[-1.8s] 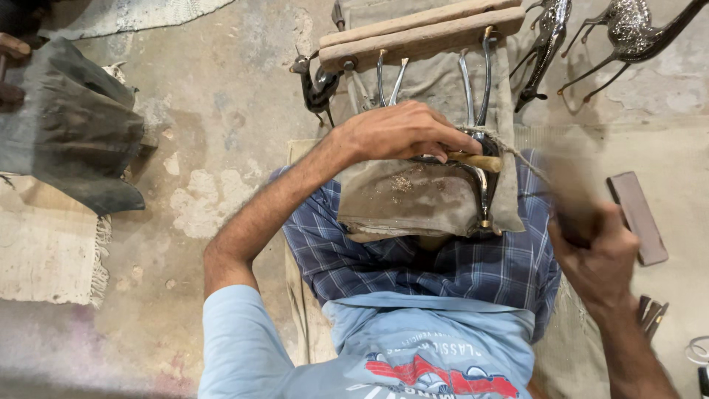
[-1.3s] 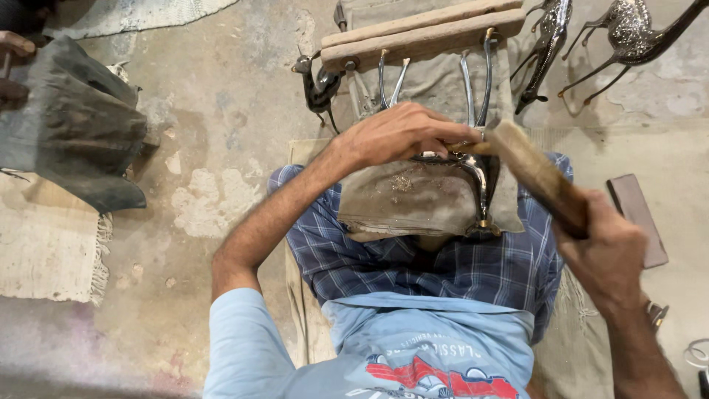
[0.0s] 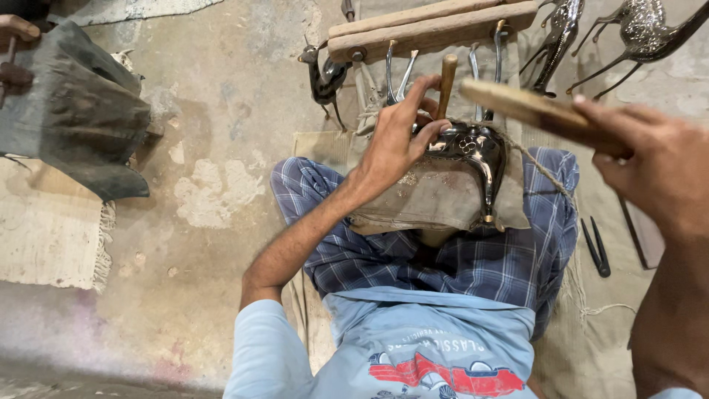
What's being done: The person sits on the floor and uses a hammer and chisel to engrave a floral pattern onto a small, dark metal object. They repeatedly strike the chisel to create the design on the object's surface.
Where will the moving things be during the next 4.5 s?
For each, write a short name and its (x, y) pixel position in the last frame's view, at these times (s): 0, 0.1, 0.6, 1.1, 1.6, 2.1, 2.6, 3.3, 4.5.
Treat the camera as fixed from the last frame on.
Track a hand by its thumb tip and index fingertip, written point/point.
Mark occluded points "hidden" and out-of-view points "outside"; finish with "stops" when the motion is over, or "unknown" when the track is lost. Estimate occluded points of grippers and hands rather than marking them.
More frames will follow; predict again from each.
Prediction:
flat wooden mallet stick: (551, 116) (559, 83) (543, 52) (541, 54) (550, 80) (566, 102) (579, 124) (576, 167) (561, 96)
small wooden-handled chisel: (445, 89) (445, 88) (443, 88) (444, 91) (460, 101) (467, 106) (484, 123) (494, 137) (458, 103)
left hand: (446, 125)/(443, 80) (447, 125)/(442, 81) (448, 124)/(439, 85) (446, 125)/(441, 84) (450, 129)/(455, 94) (451, 135)/(465, 96) (455, 146)/(484, 110) (462, 136)/(499, 134) (436, 132)/(457, 88)
right hand: (598, 149)/(585, 102) (602, 125)/(595, 73) (611, 73)/(585, 24) (631, 80)/(611, 32) (621, 110)/(608, 55) (623, 145)/(624, 88) (628, 161)/(637, 119) (585, 204)/(607, 169) (595, 145)/(610, 94)

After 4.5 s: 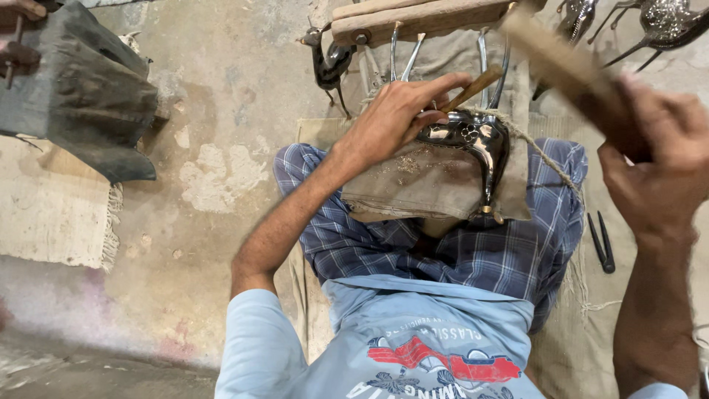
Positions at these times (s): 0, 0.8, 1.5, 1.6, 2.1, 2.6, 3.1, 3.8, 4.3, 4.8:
flat wooden mallet stick: (578, 84) (594, 34) (479, 61) (479, 36) (491, 78) (474, 90) (480, 86) (474, 89) (473, 75) (470, 80)
small wooden-handled chisel: (470, 90) (443, 81) (412, 100) (410, 101) (416, 111) (407, 113) (398, 115) (399, 115) (399, 115) (406, 112)
left hand: (446, 120)/(470, 74) (435, 110)/(436, 73) (423, 118)/(407, 87) (419, 121)/(401, 90) (420, 126)/(408, 99) (416, 128)/(402, 117) (416, 124)/(397, 111) (416, 125)/(400, 115) (421, 124)/(405, 109) (423, 123)/(407, 109)
right hand: (611, 137)/(631, 83) (607, 91)/(621, 33) (577, 66)/(547, 21) (577, 66)/(546, 23) (595, 76)/(533, 38) (577, 86)/(511, 58) (578, 90)/(510, 52) (580, 72)/(510, 47) (593, 64)/(530, 32) (591, 77)/(522, 40)

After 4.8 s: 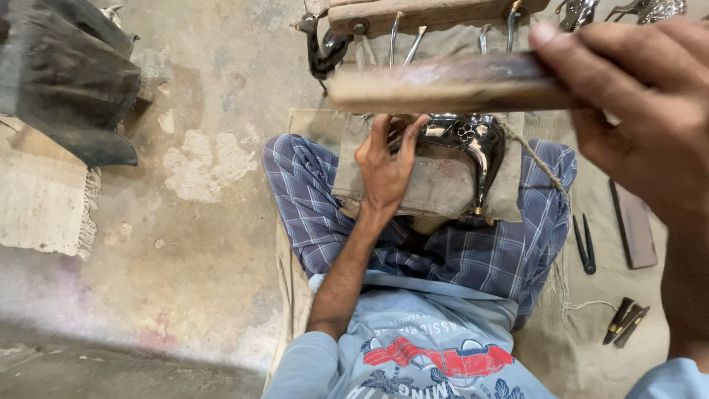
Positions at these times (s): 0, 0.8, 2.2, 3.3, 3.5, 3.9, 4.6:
flat wooden mallet stick: (476, 84) (516, 77) (598, 90) (434, 154) (386, 161) (379, 143) (395, 1)
small wooden-handled chisel: (404, 111) (416, 105) (477, 90) (331, 107) (332, 109) (313, 84) (345, 73)
dark metal deer figurine with flower engraving: (458, 131) (458, 131) (458, 131) (439, 124) (406, 133) stops
left hand: (420, 123)/(405, 109) (424, 118)/(414, 95) (446, 120)/(476, 79) (349, 135)/(336, 102) (350, 139)/(334, 106) (346, 117)/(316, 82) (370, 100)/(343, 65)
right hand: (600, 88)/(536, 46) (614, 81)/(590, 40) (597, 141)/(626, 84) (445, 213)/(458, 175) (399, 225)/(403, 188) (412, 215)/(406, 164) (477, 16)/(485, 6)

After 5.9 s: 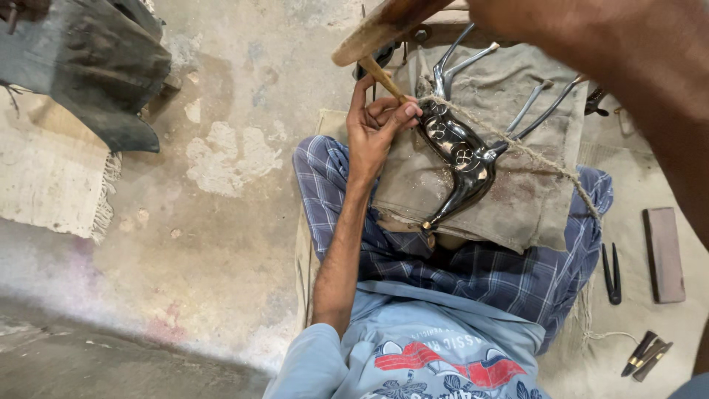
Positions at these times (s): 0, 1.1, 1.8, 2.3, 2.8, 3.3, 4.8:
flat wooden mallet stick: (399, 19) hidden (414, 28) (393, 20) (455, 24) (588, 70) (540, 54)
small wooden-handled chisel: (384, 81) (388, 93) (388, 98) (386, 97) (375, 109) (479, 169) (424, 90)
dark metal deer figurine with flower engraving: (454, 144) (454, 144) (454, 144) (454, 144) (454, 144) (484, 137) (503, 112)
left hand: (409, 108)/(383, 73) (407, 114)/(388, 81) (407, 118)/(389, 88) (410, 118)/(390, 92) (398, 121)/(376, 101) (510, 194)/(490, 167) (440, 103)/(432, 76)

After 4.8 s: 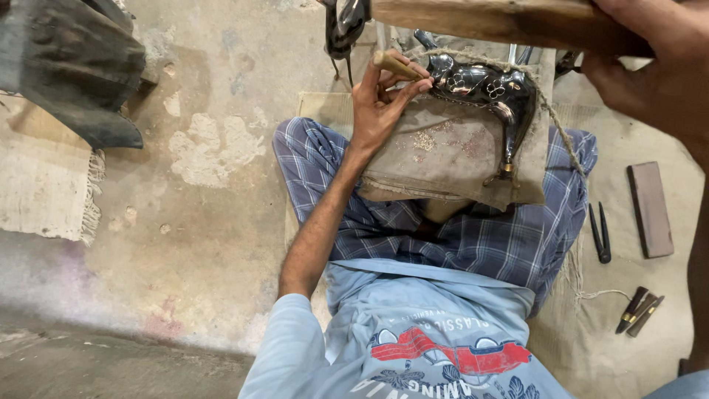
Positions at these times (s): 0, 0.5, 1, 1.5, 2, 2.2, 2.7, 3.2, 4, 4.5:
flat wooden mallet stick: (515, 19) (458, 18) (441, 20) (402, 21) (453, 8) (517, 3) (447, 9) (492, 11) (507, 47) (551, 118)
small wooden-handled chisel: (401, 69) (400, 71) (394, 74) (394, 73) (405, 61) (400, 60) (405, 61) (420, 61) (430, 80) (452, 104)
left hand: (419, 81)/(408, 54) (418, 83)/(399, 49) (417, 80)/(408, 70) (419, 83)/(404, 71) (424, 80)/(406, 47) (422, 79)/(402, 45) (424, 79)/(408, 49) (432, 80)/(423, 47) (432, 91)/(434, 80) (434, 105)/(452, 92)
right hand: (584, 43)/(586, 5) (562, 1)/outside outside (508, 7)/outside (538, 34)/(554, 4) (535, 33)/(543, 12) (544, 34)/(554, 27) (566, 27)/(581, 25) (620, 52)/(572, 25) (628, 87)/(598, 67)

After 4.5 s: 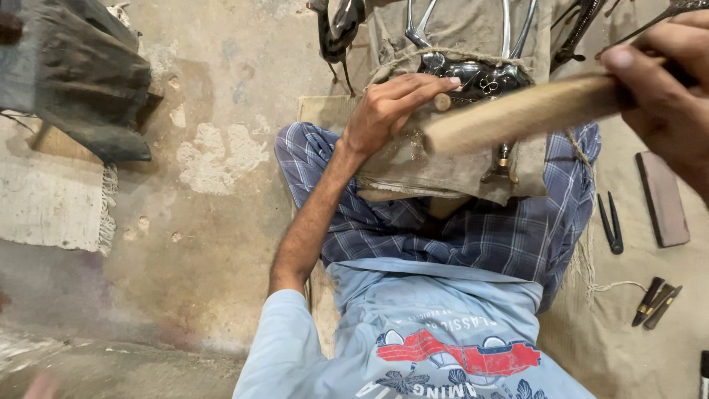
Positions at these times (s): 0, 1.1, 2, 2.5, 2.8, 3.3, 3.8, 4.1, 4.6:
flat wooden mallet stick: (537, 109) (537, 18) (471, 43) (466, 43) (479, 23) (484, 36) (507, 45) (528, 76) (556, 32)
small wooden-handled chisel: (443, 100) (406, 77) (401, 83) (399, 84) (406, 73) (416, 76) (423, 82) (421, 81) (416, 78)
left hand: (425, 102)/(442, 88) (414, 88)/(410, 59) (411, 90)/(403, 70) (412, 88)/(399, 74) (423, 84)/(410, 54) (421, 88)/(418, 68) (425, 95)/(425, 81) (430, 105)/(438, 89) (423, 93)/(419, 65)
right hand: (614, 72)/(579, 54) (625, 37)/outside (567, 34)/outside (570, 30)/(517, 7) (592, 44)/(567, 8) (603, 36)/outside (613, 45)/(578, 12) (620, 70)/(585, 43) (657, 35)/(633, 5)

